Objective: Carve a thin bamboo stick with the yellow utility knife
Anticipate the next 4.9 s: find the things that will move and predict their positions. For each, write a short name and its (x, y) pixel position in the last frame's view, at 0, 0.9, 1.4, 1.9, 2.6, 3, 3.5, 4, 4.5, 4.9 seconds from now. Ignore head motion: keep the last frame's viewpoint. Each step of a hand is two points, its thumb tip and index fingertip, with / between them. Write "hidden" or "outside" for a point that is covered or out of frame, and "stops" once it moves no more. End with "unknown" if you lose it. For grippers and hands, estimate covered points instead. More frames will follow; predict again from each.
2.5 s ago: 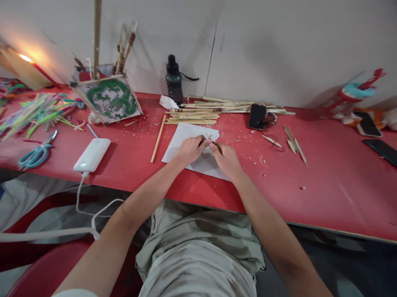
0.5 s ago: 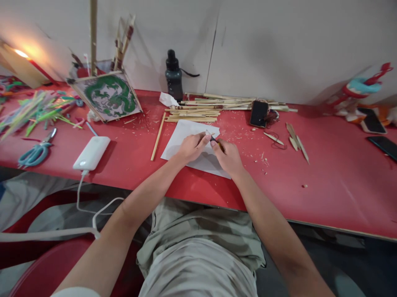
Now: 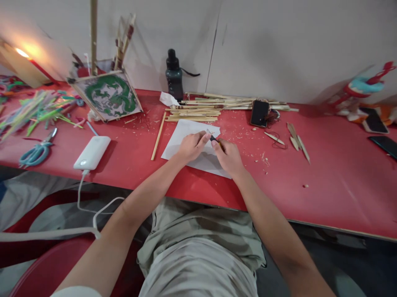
yellow and black utility knife: (219, 144) (220, 143) (220, 143) (220, 143) (220, 144) (220, 143) (222, 142) (236, 135) (227, 138) (233, 141)
short thin bamboo stick: (202, 139) (202, 138) (201, 139) (201, 139) (201, 140) (201, 139) (203, 139) (207, 136) (198, 129) (198, 130)
left hand: (210, 134)/(206, 144) (211, 135)/(206, 144) (210, 135)/(205, 144) (210, 136)/(206, 144) (210, 136)/(209, 143) (210, 136)/(207, 144) (212, 136)/(206, 145) (213, 133)/(208, 145) (199, 126)/(202, 131) (199, 126)/(204, 132)

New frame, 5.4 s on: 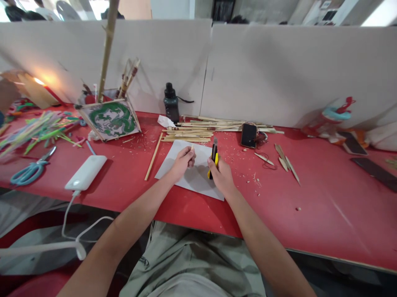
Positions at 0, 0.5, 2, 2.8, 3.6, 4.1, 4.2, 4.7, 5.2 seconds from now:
left hand: (197, 150)/(192, 154) (199, 150)/(193, 154) (206, 156)/(199, 166) (204, 156)/(195, 166) (204, 155)/(197, 162) (204, 155)/(195, 161) (204, 154)/(196, 161) (204, 155)/(196, 163) (204, 154)/(191, 163)

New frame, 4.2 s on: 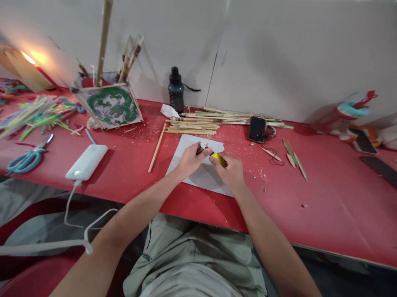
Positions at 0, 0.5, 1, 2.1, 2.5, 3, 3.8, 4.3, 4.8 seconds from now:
right hand: (210, 157)/(213, 157) (210, 157)/(214, 156) (211, 157)/(213, 159) (210, 158)/(213, 165) (209, 158)/(213, 158) (209, 158)/(214, 167) (210, 157)/(215, 157) (210, 157)/(213, 165) (211, 156)/(216, 156)

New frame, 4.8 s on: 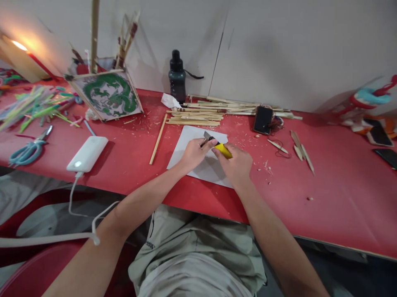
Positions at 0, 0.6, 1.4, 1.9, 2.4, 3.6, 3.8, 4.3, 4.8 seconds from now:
right hand: (214, 148)/(220, 148) (214, 149)/(221, 159) (213, 150)/(217, 150) (213, 150)/(219, 157) (213, 150)/(221, 159) (214, 149)/(221, 158) (214, 148)/(219, 150) (213, 149)/(219, 152) (215, 148)/(221, 158)

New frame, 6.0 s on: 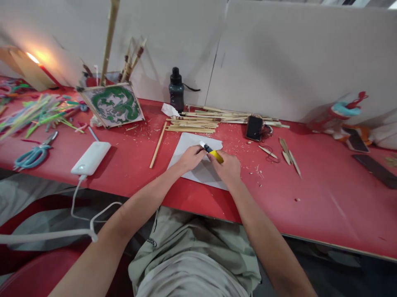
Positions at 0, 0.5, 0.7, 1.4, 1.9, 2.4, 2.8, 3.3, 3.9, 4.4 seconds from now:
left hand: (205, 150)/(202, 157) (207, 150)/(201, 157) (207, 148)/(201, 156) (203, 146)/(201, 151) (199, 141)/(199, 147) (205, 146)/(203, 147) (210, 152)/(204, 151) (214, 149)/(205, 154) (213, 149)/(200, 153) (212, 148)/(199, 150)

